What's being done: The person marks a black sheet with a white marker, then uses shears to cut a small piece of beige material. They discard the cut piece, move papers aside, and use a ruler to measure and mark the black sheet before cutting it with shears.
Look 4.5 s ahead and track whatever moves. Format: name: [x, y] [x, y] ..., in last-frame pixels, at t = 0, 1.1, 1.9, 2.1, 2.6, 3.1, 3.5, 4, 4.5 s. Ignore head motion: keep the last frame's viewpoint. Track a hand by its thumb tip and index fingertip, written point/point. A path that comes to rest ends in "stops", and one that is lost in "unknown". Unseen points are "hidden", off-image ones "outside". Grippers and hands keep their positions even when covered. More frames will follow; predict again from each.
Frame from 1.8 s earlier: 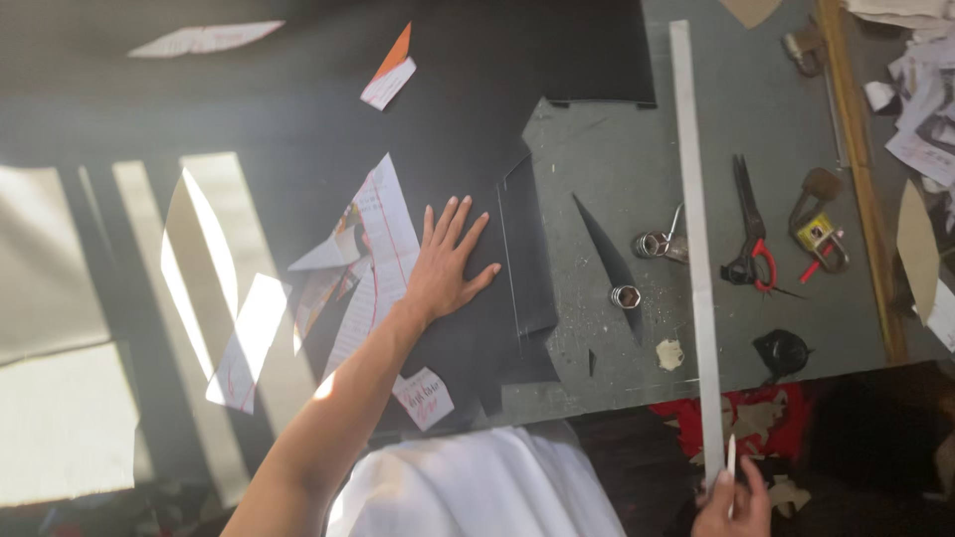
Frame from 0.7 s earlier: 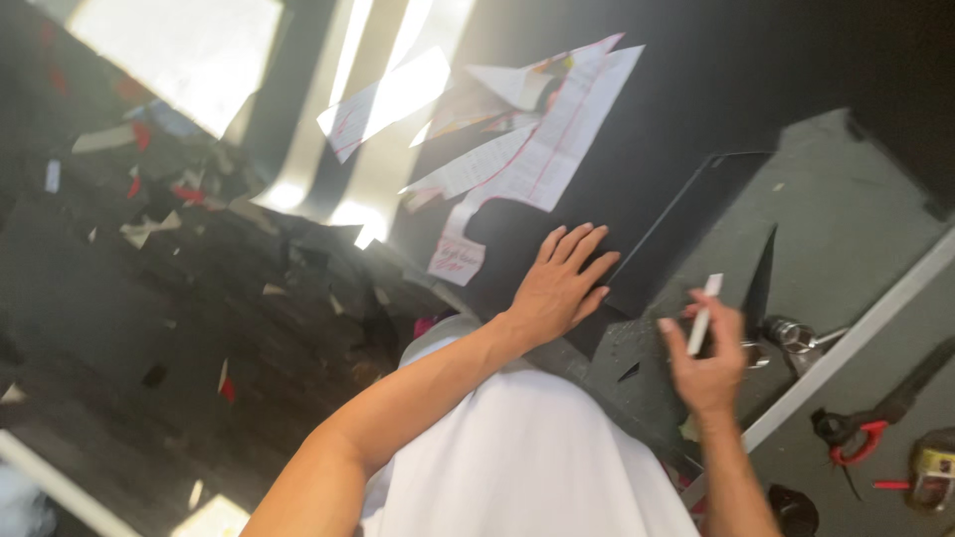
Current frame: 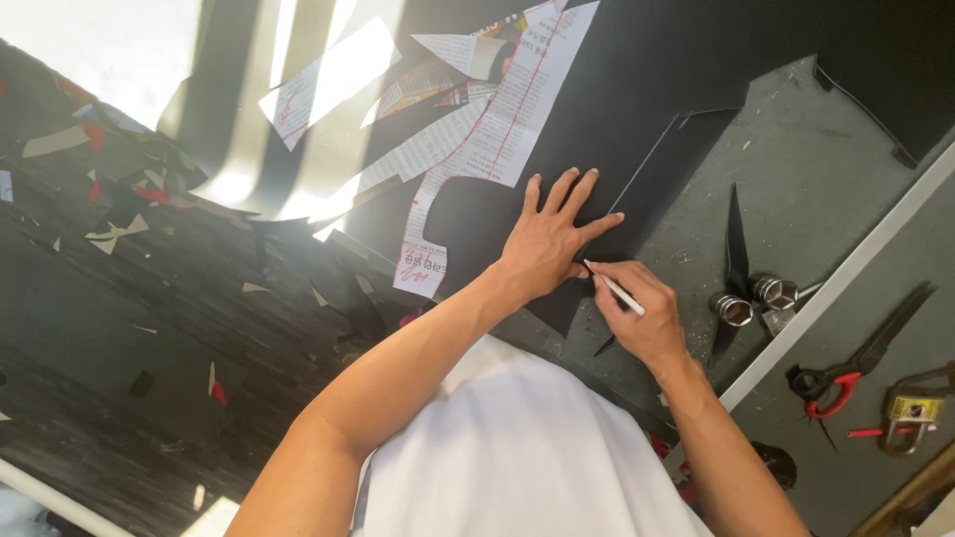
white marker: [615, 288] [630, 268] [660, 259] [664, 258] [889, 261] stops
shears with red and black handles: [854, 368] [854, 368] [854, 368] [854, 368] [854, 368] [830, 362] [838, 370] [611, 377] [537, 378]
large black sheet: [582, 75] [582, 75] [582, 75] [582, 75] [582, 75] [601, 87] [608, 86] [599, 69] [577, 61]
left hand: [581, 278]/[620, 214] [575, 282]/[621, 198] [579, 279]/[624, 195] [580, 282]/[626, 195] [595, 288]/[605, 219] [584, 303]/[584, 284] [578, 285]/[591, 262] [585, 296]/[603, 255] [576, 299]/[585, 290]
right hand: [599, 279]/[597, 260] [613, 255]/[608, 238] [646, 248]/[646, 232] [645, 251]/[647, 236] [802, 283]/[848, 221] [786, 408]/[820, 397] [815, 406]/[887, 386] [588, 436]/[594, 404] [512, 409]/[521, 393]

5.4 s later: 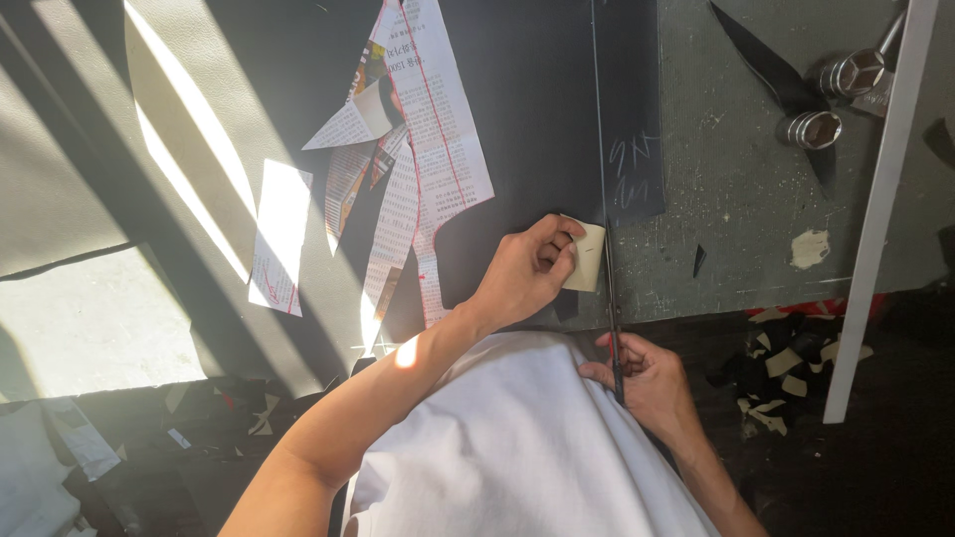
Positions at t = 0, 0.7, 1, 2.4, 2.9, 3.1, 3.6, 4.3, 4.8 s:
shears with red and black handles: [615, 321] [615, 311] [611, 300] [603, 236] [597, 201] [595, 178] [591, 164] [589, 145] [588, 136]
large black sheet: [403, 82] [404, 79] [402, 76] [399, 62] [391, 60] stops
left hand: [572, 250]/[579, 234] [571, 249]/[575, 230] [568, 252]/[564, 219] [564, 251]/[562, 217] [563, 251]/[561, 216] [560, 251]/[559, 217] stops
right hand: [582, 371]/[596, 351] [581, 361]/[594, 339] [580, 353]/[590, 332] [574, 290]/[582, 279] [569, 260]/[580, 253] [569, 237]/[579, 234] [562, 221]/[580, 223] [559, 197]/[574, 199] [555, 185]/[575, 182]

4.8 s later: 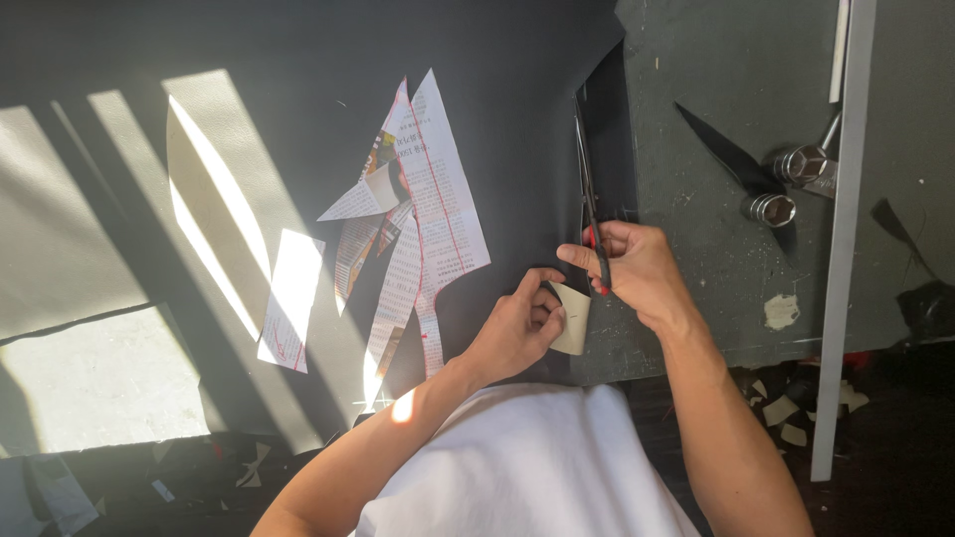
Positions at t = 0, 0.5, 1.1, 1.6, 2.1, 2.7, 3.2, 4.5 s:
shears with red and black handles: [591, 206] [594, 197] [710, 235] [741, 216] stops
large black sheet: [409, 137] [407, 138] [388, 147] [433, 161] [457, 79] [550, 4] outside [389, 102]
small black piece with beige backing: hidden hidden [601, 186] [619, 205] [801, 200] outside outside outside
left hand: [561, 314]/[560, 281] [563, 315]/[563, 281] [552, 319]/[557, 303] [562, 321]/[564, 303] [567, 269]/[567, 256] [643, 280]/[632, 264] [661, 269]/[648, 252] [591, 265]/[579, 255]
right hand: [562, 253]/[579, 249] [564, 248]/[579, 249] [679, 305]/[734, 266] [614, 303]/[623, 258] [914, 233]/[913, 195] outside outside outside

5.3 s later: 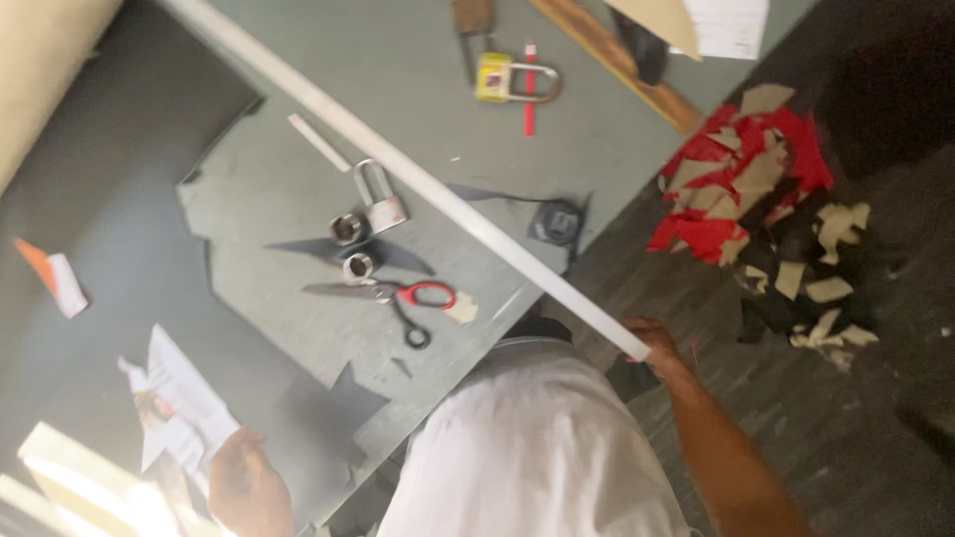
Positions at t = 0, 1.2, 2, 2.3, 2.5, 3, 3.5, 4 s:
long metal ruler: [395, 164] [256, 164] stops
large notched newspaper pattern: [194, 406] [166, 496] [179, 475] [166, 459] [177, 449] [216, 303] outside outside
left hand: [251, 443]/[249, 438] outside outside [231, 520]/[180, 513] [219, 518]/[187, 507] [220, 454]/[189, 436] [300, 399]/[269, 391] [324, 384]/[300, 375]
right hand: [613, 323]/[606, 313] [281, 418]/[263, 408] [222, 498]/[190, 480] [226, 490]/[177, 484] [222, 473]/[173, 474] [247, 289]/[247, 272] outside outside

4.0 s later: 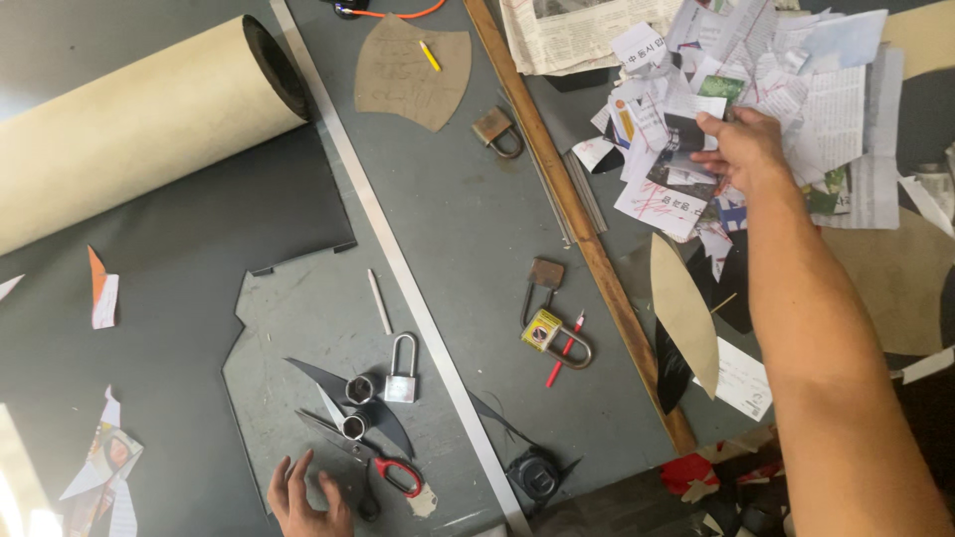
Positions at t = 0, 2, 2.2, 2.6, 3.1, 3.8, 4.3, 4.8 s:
narrow curved newspaper pattern: [122, 513] [122, 513] outside outside [139, 528] [205, 495] [166, 391] [12, 468]
left hand: [322, 475]/[308, 457] outside outside outside outside outside outside outside

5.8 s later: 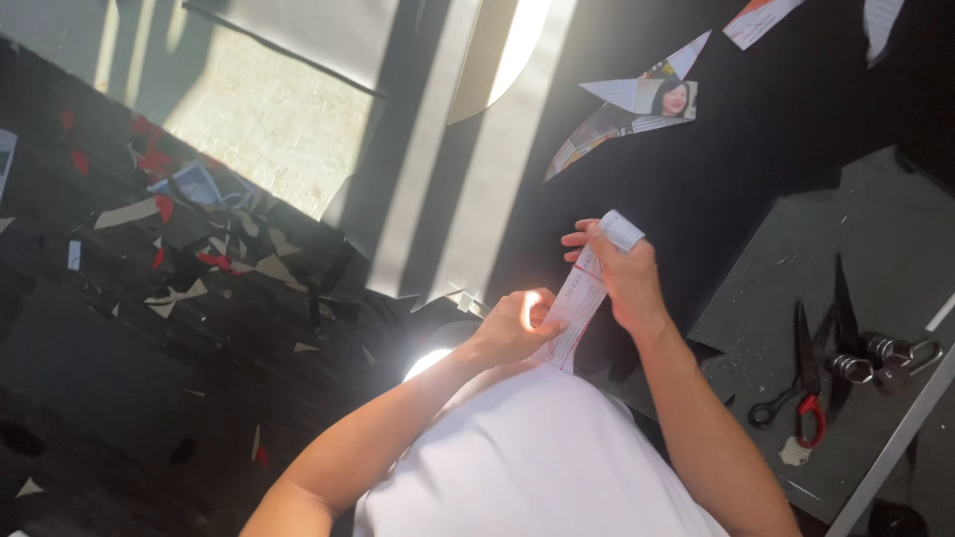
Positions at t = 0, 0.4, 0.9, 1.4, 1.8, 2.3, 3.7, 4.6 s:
rectangular white paper strip: [585, 288] [571, 259] [464, 252] [444, 252] [447, 249] [448, 248] stops
left hand: [563, 325]/[559, 313] [488, 280]/[490, 270] [415, 202]/[404, 196] [402, 213]/[348, 208] [402, 206]/[352, 204] [394, 203]/[351, 201] [395, 196]/[342, 171] [391, 197]/[353, 186]
right hand: [590, 229]/[576, 229] [622, 233]/[612, 224] [528, 286]/[539, 280] [522, 284]/[549, 284] [522, 281]/[551, 281] stops

